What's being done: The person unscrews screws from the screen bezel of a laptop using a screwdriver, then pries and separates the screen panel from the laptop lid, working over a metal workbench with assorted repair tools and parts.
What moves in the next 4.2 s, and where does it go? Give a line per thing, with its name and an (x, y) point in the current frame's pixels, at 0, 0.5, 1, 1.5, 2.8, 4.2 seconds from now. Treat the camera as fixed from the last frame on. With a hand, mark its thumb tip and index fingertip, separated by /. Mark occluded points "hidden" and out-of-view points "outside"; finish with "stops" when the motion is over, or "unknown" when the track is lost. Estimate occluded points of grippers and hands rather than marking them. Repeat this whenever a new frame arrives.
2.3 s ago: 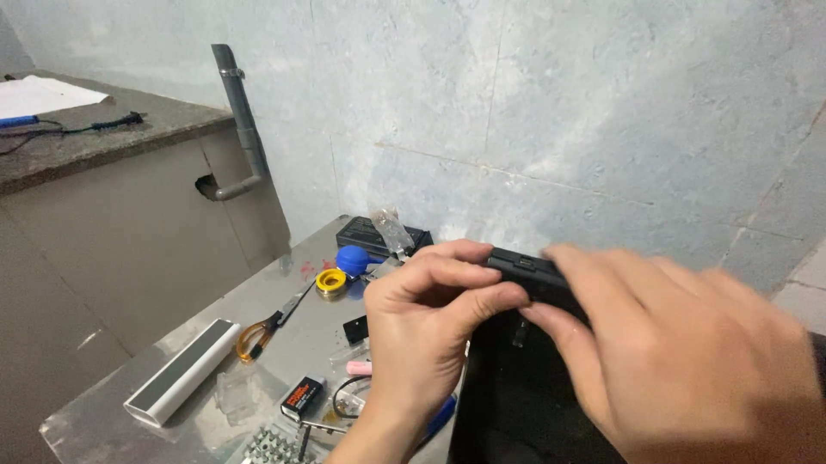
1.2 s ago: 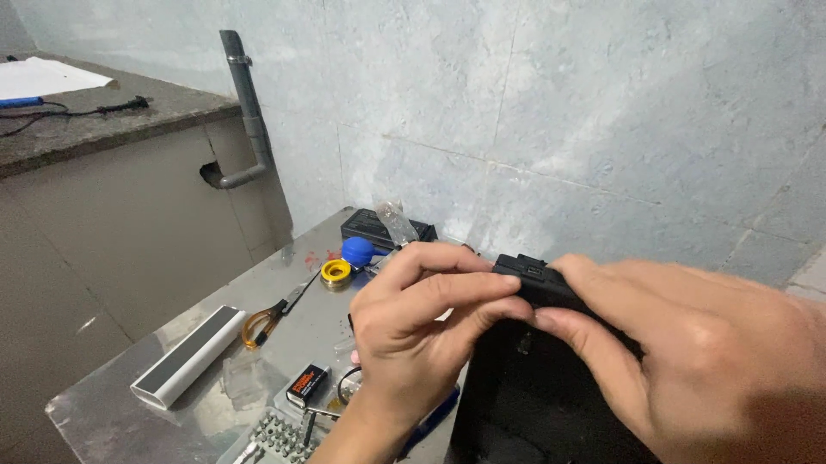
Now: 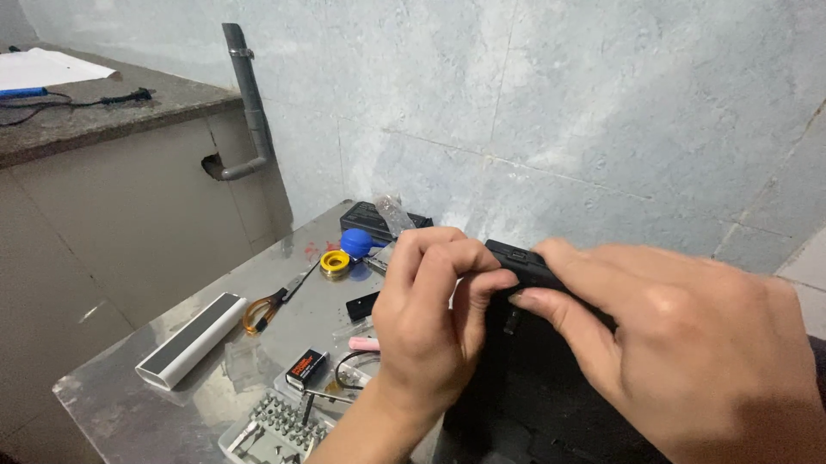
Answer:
black laptop: (549, 387) (549, 389) (549, 388) (552, 387) (538, 367) (553, 343)
left hand: (506, 263)/(487, 260) (496, 266)/(491, 258) (486, 263)/(461, 258) (494, 272)/(457, 274) (404, 227)/(363, 204) (524, 264)/(469, 261)
right hand: (539, 309)/(555, 261) (537, 302)/(554, 251) (534, 305)/(551, 256) (534, 306)/(556, 254) (541, 291)/(547, 249) (552, 308)/(561, 263)

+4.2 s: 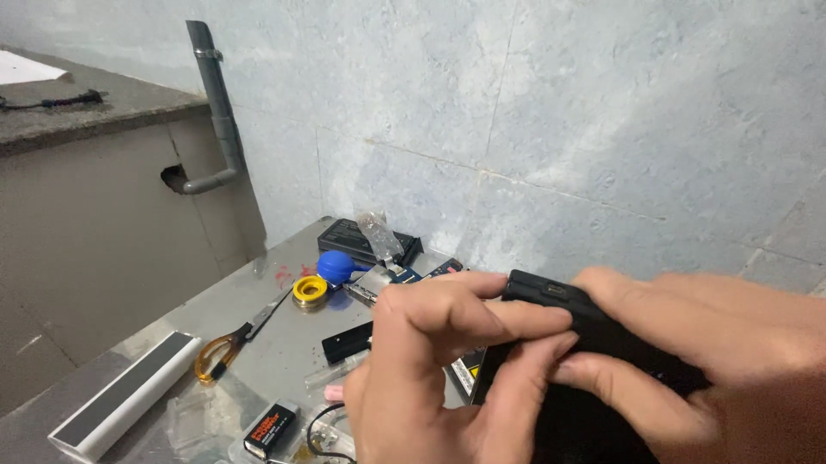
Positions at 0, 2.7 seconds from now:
left hand: (552, 322)/(483, 322) outside/(388, 463)

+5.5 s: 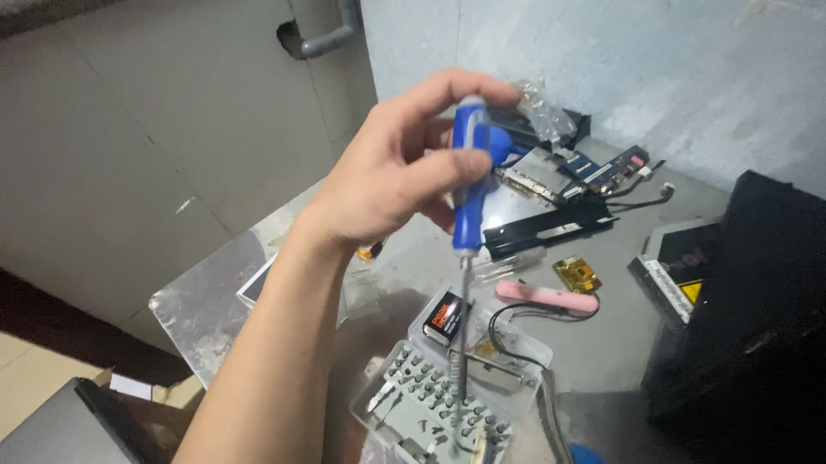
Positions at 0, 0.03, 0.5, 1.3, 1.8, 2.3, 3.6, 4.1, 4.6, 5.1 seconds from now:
blue-handled screwdriver: (467, 219) (465, 228) (475, 224) (650, 74) (606, 82) (610, 50) (596, 34) (737, 415) outside hidden
left hand: (482, 179)/(512, 106) (480, 184)/(510, 112) (489, 168)/(512, 102) outside (549, 14)/outside (525, 29)/outside (597, 44)/outside outside/(610, 290) outside/(817, 446) unknown

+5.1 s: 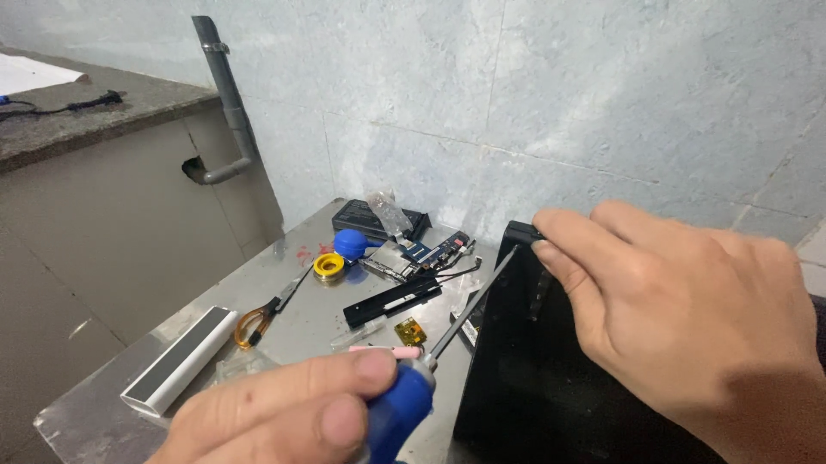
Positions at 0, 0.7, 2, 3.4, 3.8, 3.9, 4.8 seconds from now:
blue-handled screwdriver: (407, 397) (459, 401) (430, 381) hidden hidden hidden (482, 352)
black laptop: (594, 400) (598, 395) (582, 403) (565, 394) (561, 400) (560, 401) (595, 398)
left hand: (358, 438)/(366, 386) outside/(404, 419) outside/(345, 440) unknown
right hand: (556, 266)/(558, 236) (553, 266)/(559, 235) (526, 280)/(553, 234) (493, 274)/(564, 255) (509, 251)/(556, 241) (508, 251)/(552, 237) (506, 251)/(554, 232)

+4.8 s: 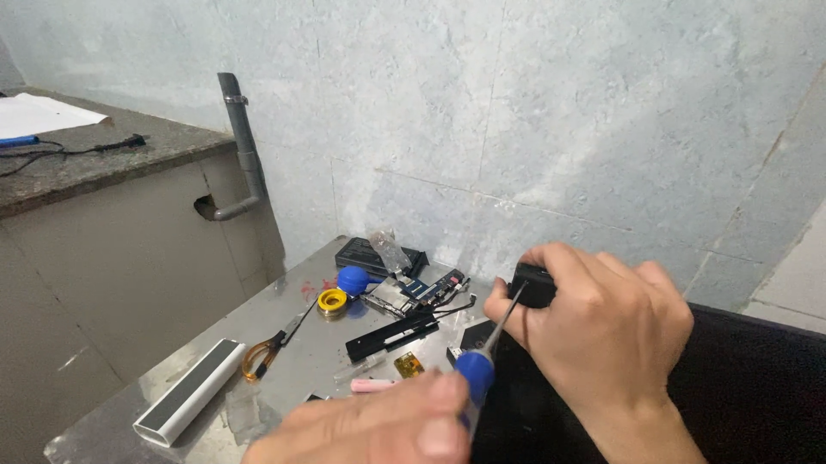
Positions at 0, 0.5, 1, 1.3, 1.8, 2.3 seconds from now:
blue-handled screwdriver: (474, 371) (459, 353) (558, 298) (552, 308) (540, 351) (527, 313)
black laptop: (574, 419) (587, 428) (612, 429) (615, 429) (635, 436) (634, 437)
left hand: (430, 462)/(440, 415) (424, 438)/(432, 378) (561, 386)/(569, 343) (579, 374)/(577, 329) (534, 390)/(588, 371) (536, 381)/(551, 343)
right hand: (496, 287)/(536, 270) (500, 279)/(537, 269) (520, 314)/(552, 262) (526, 306)/(571, 289) (519, 312)/(570, 291) (516, 313)/(563, 288)

